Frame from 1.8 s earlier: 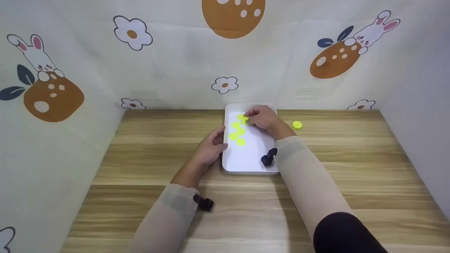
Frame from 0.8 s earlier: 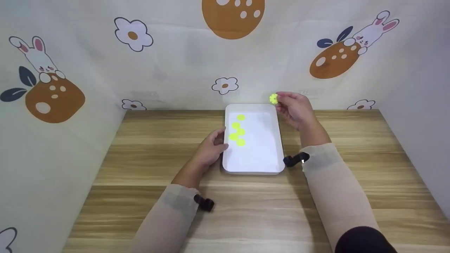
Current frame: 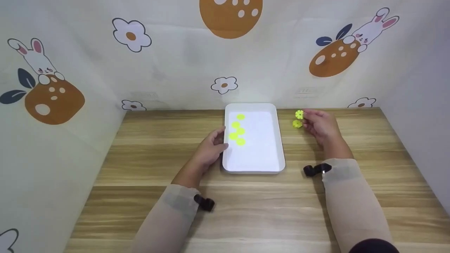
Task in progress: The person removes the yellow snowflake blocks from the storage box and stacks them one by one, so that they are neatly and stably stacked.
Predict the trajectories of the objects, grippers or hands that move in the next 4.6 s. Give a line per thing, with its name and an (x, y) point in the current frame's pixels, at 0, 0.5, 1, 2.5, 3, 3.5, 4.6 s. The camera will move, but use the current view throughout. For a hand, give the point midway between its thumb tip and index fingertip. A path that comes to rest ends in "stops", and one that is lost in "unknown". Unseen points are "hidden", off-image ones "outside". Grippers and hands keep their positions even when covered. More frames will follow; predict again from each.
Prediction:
yellow snowflake block: (300, 115) (298, 122) stops
right hand: (300, 114) (299, 121) (300, 121) (251, 104) (238, 105) (239, 112) (240, 119)

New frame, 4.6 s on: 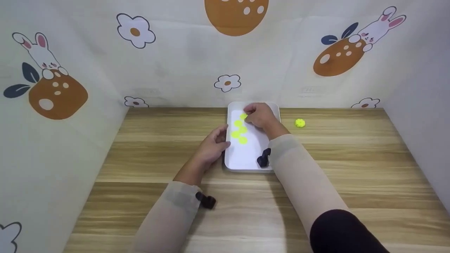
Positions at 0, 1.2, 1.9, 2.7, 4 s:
yellow snowflake block: (244, 117) (246, 100) (285, 101) (305, 116) (300, 122)
right hand: (243, 118) (247, 99) (285, 100) (306, 115) (305, 120)

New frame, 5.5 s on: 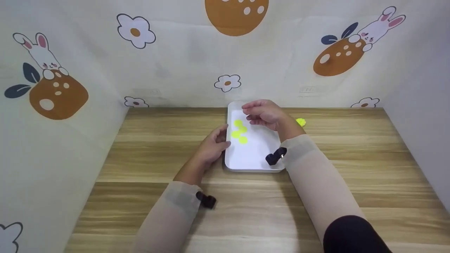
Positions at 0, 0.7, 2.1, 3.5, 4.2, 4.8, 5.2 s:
yellow snowflake block: (243, 129) (243, 129) (243, 128) (287, 105) (302, 116) (300, 121) (300, 122)
right hand: (241, 112) (242, 128) (242, 131) (286, 104) (303, 116) (302, 119) (302, 121)

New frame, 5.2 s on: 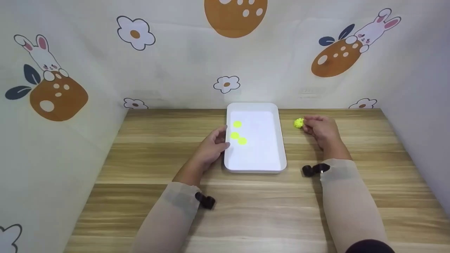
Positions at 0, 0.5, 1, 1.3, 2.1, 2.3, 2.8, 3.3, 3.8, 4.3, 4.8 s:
yellow snowflake block: (243, 141) (243, 141) (243, 141) (243, 141) (243, 141) (243, 141) (243, 141) (242, 141) (243, 139) (240, 134) (254, 108)
right hand: (301, 121) (304, 119) (292, 107) (269, 102) (238, 123) (238, 129) (241, 140) (241, 142) (242, 142) (239, 132) (253, 108)

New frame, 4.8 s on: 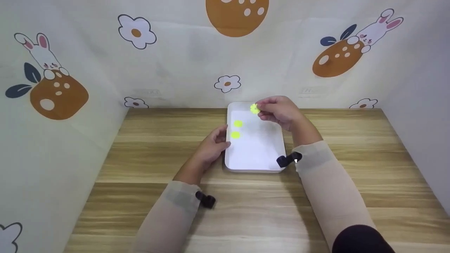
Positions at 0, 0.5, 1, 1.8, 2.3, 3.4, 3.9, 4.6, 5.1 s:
yellow snowflake block: (255, 108) (292, 107) (302, 114) (300, 122) stops
right hand: (254, 108) (291, 107) (303, 114) (303, 121) (303, 121) (263, 112) (243, 103) (237, 120) (236, 126)

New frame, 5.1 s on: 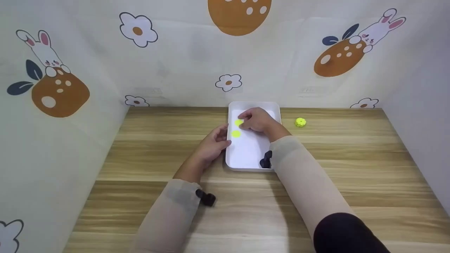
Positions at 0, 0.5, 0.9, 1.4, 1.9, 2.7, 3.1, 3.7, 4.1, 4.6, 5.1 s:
yellow snowflake block: (239, 122) (240, 121) (241, 119) (245, 102) (271, 103) (300, 110) (303, 118) stops
right hand: (237, 125) (238, 123) (239, 117) (245, 102) (271, 102) (299, 111) (303, 118) (304, 121) (305, 120) (280, 107) (248, 103)

